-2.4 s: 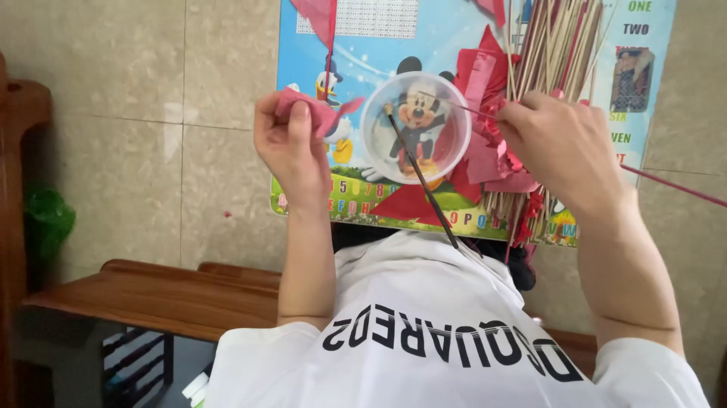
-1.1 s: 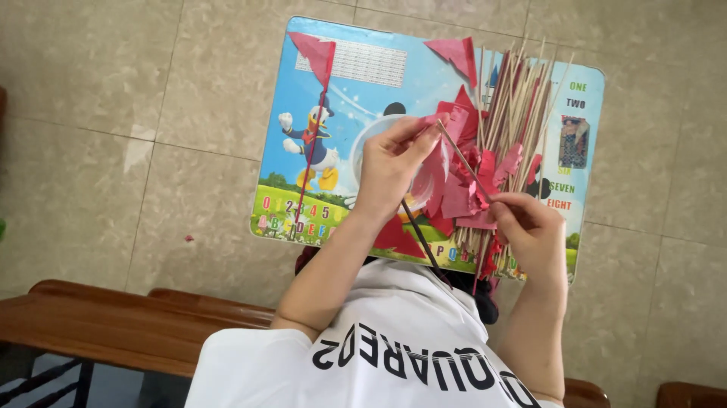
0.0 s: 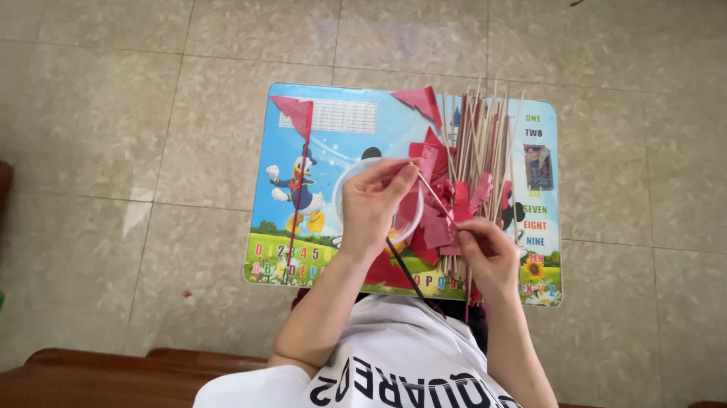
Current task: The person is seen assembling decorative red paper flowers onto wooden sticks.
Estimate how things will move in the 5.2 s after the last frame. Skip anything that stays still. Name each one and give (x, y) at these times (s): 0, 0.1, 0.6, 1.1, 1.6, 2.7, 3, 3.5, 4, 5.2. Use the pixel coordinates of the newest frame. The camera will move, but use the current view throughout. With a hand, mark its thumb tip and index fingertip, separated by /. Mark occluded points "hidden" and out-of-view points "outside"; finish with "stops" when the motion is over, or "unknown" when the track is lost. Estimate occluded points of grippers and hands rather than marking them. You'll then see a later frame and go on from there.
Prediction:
thin red stick: (460, 229) (461, 229) (460, 230) (457, 227) (456, 227) (456, 222) (447, 222) (445, 220) (442, 220) (421, 226)
fringed red paper strip: (410, 195) (410, 195) (408, 200) (411, 198) (407, 193) (411, 191) (407, 170) (413, 168) (411, 165) (386, 182)
left hand: (411, 171)/(416, 160) (412, 174)/(417, 163) (413, 179)/(415, 169) (407, 178)/(411, 168) (401, 172)/(406, 160) (416, 185)/(407, 154) (411, 179)/(394, 146) (407, 177)/(404, 175) (401, 172)/(400, 165) (377, 184)/(384, 182)
right hand: (462, 235)/(460, 227) (464, 236)/(464, 229) (465, 237)/(468, 230) (460, 234)/(460, 226) (458, 234)/(459, 227) (455, 230)/(458, 223) (448, 232)/(453, 224) (443, 227)/(451, 220) (440, 228)/(443, 219) (432, 240)/(434, 233)

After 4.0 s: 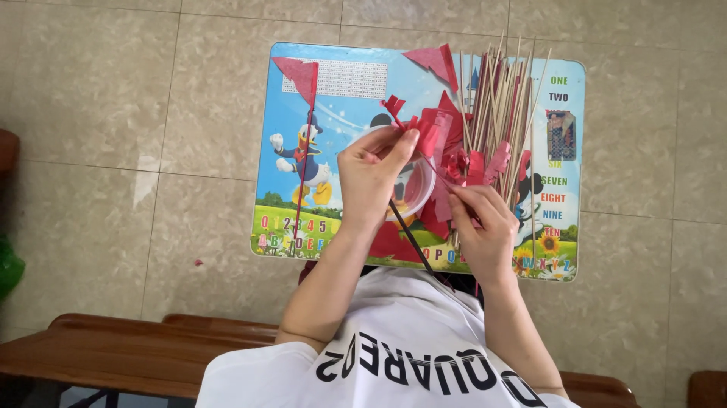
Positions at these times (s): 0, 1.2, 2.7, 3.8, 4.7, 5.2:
thin red stick: (454, 189) (431, 195) (427, 187) (426, 190) (421, 190) (425, 184)
fringed red paper strip: (423, 129) (394, 147) (402, 154) (404, 160) (403, 162) (403, 155)
left hand: (411, 137)/(410, 129) (385, 149)/(392, 148) (397, 150)/(397, 148) (404, 159)/(403, 155) (400, 152)/(396, 157) (399, 162)/(410, 150)
right hand: (451, 198)/(455, 188) (442, 210)/(444, 202) (440, 210)/(443, 199) (435, 212)/(440, 207) stops

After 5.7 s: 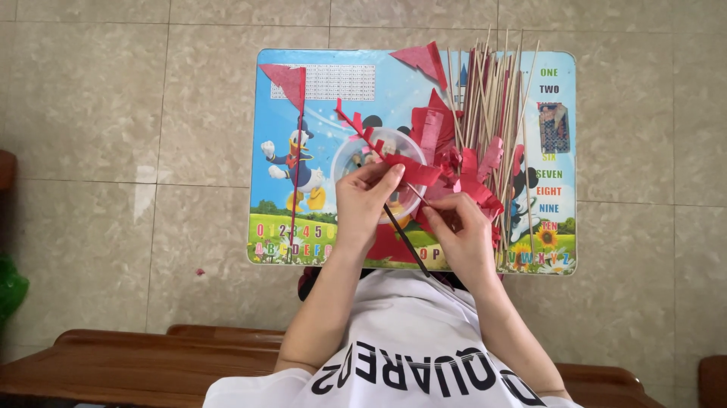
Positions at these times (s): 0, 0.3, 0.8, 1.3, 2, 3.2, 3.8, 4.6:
thin red stick: (411, 188) (411, 190) (413, 188) (415, 187) (416, 187) (311, 197) (313, 158) (350, 141)
fringed red paper strip: (393, 161) (393, 163) (394, 161) (391, 158) (388, 153) (254, 180) (243, 172) (300, 148)
left hand: (397, 169)/(398, 167) (402, 171)/(403, 169) (407, 174)/(409, 169) (410, 176)/(414, 174) (411, 181)/(412, 175) (296, 194)/(297, 186) (265, 167)/(268, 157) (341, 143)/(343, 133)
right hand: (427, 211)/(434, 206) (425, 212)/(433, 208) (430, 207)/(437, 201) (430, 208)/(432, 199) (432, 206)/(434, 199) (391, 174)/(377, 157) (373, 184)/(369, 155) (402, 185)/(388, 173)

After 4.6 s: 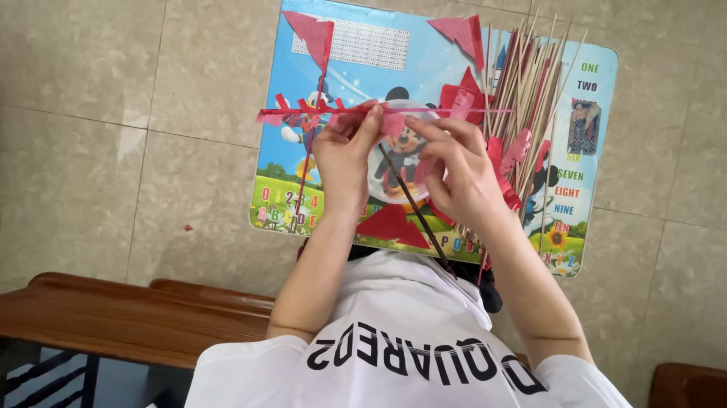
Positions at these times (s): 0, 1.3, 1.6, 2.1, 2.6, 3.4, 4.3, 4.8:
thin red stick: (384, 111) (403, 126) (405, 127) (421, 133) (425, 132) (431, 133) (436, 133) (464, 103)
fringed red paper strip: (329, 111) (341, 96) (343, 94) (363, 104) (366, 111) (375, 104) (390, 80) (470, 34)
left hand: (375, 112)/(377, 102) (406, 130)/(400, 103) (405, 131)/(394, 99) (416, 143)/(409, 107) (420, 143)/(410, 110) (427, 147)/(422, 137) (428, 145)/(429, 130) (457, 164)/(452, 154)
right hand: (433, 166)/(426, 151) (439, 151)/(444, 143) (439, 154)/(446, 139) (438, 145)/(444, 124) (438, 147)/(445, 132) (439, 151)/(446, 138) (441, 146)/(447, 131) (469, 120)/(479, 105)

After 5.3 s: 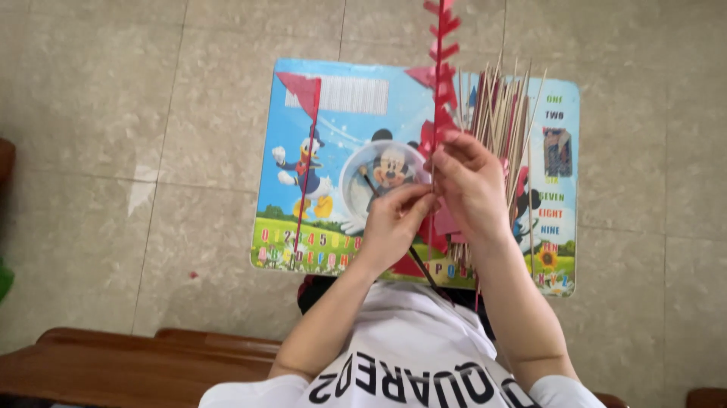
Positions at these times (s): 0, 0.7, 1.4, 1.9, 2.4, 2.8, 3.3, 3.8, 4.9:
thin red stick: (436, 130) (454, 130) (408, 142) (333, 144) (279, 159) (284, 155) stops
fringed red paper strip: (441, 68) (487, 61) (429, 76) (312, 75) (275, 103) (279, 108) stops
red triangular flag on a wooden stick: (427, 78) (427, 78) (427, 78) (427, 78) (427, 78) (427, 78) (427, 78) hidden outside
fringed red paper strip: hidden hidden hidden hidden (470, 198) (470, 198) (470, 198) (515, 182) (488, 184)
dark thin paintbrush: (398, 227) (383, 237) (376, 228) (384, 227) stops
left hand: (431, 199)/(436, 191) (421, 201)/(419, 196) (391, 207)/(402, 200) (348, 179)/(357, 170) (280, 177)/(275, 176) (316, 150)/(311, 140) (345, 163)/(345, 152) (338, 151)/(343, 143) (364, 176)/(368, 160)
right hand: (445, 154)/(447, 134) (447, 156)/(453, 137) (437, 165)/(436, 134) (383, 213)/(369, 186) (413, 193)/(402, 167) (461, 174)/(456, 150) (466, 146)/(474, 146) (543, 125)/(543, 127) (488, 153)/(483, 143)

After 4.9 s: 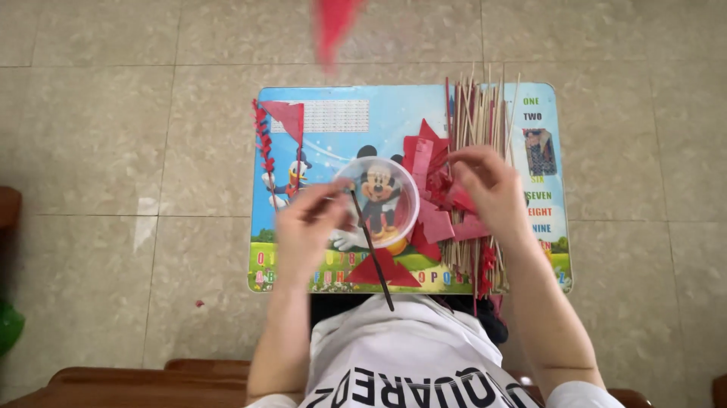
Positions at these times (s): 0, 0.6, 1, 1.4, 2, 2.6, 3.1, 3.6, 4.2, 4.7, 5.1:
red triangular flag on a wooden stick: (335, 28) (280, 108) (280, 115) (302, 115) (290, 122) stops
fringed red paper strip: (460, 195) (460, 195) (460, 195) (460, 195) (460, 195) (450, 198) (431, 215) (439, 212) (297, 213) (281, 210) (266, 200)
plain wooden stick: hidden hidden hidden (531, 140) (514, 188) (578, 151) (494, 141) (516, 144) (459, 195) (465, 192) (468, 193)
left hand: (342, 201)/(345, 184) (290, 191)/(286, 183) (294, 186)/(294, 181) (320, 193)/(320, 184) (349, 189)/(352, 181) (419, 208)/(434, 192) (388, 228)/(388, 202) (399, 230)/(399, 219) (277, 228)/(274, 212) (257, 222)/(256, 209) (233, 221)/(231, 216)
right hand: (459, 167)/(454, 158) (499, 153)/(506, 162) unknown

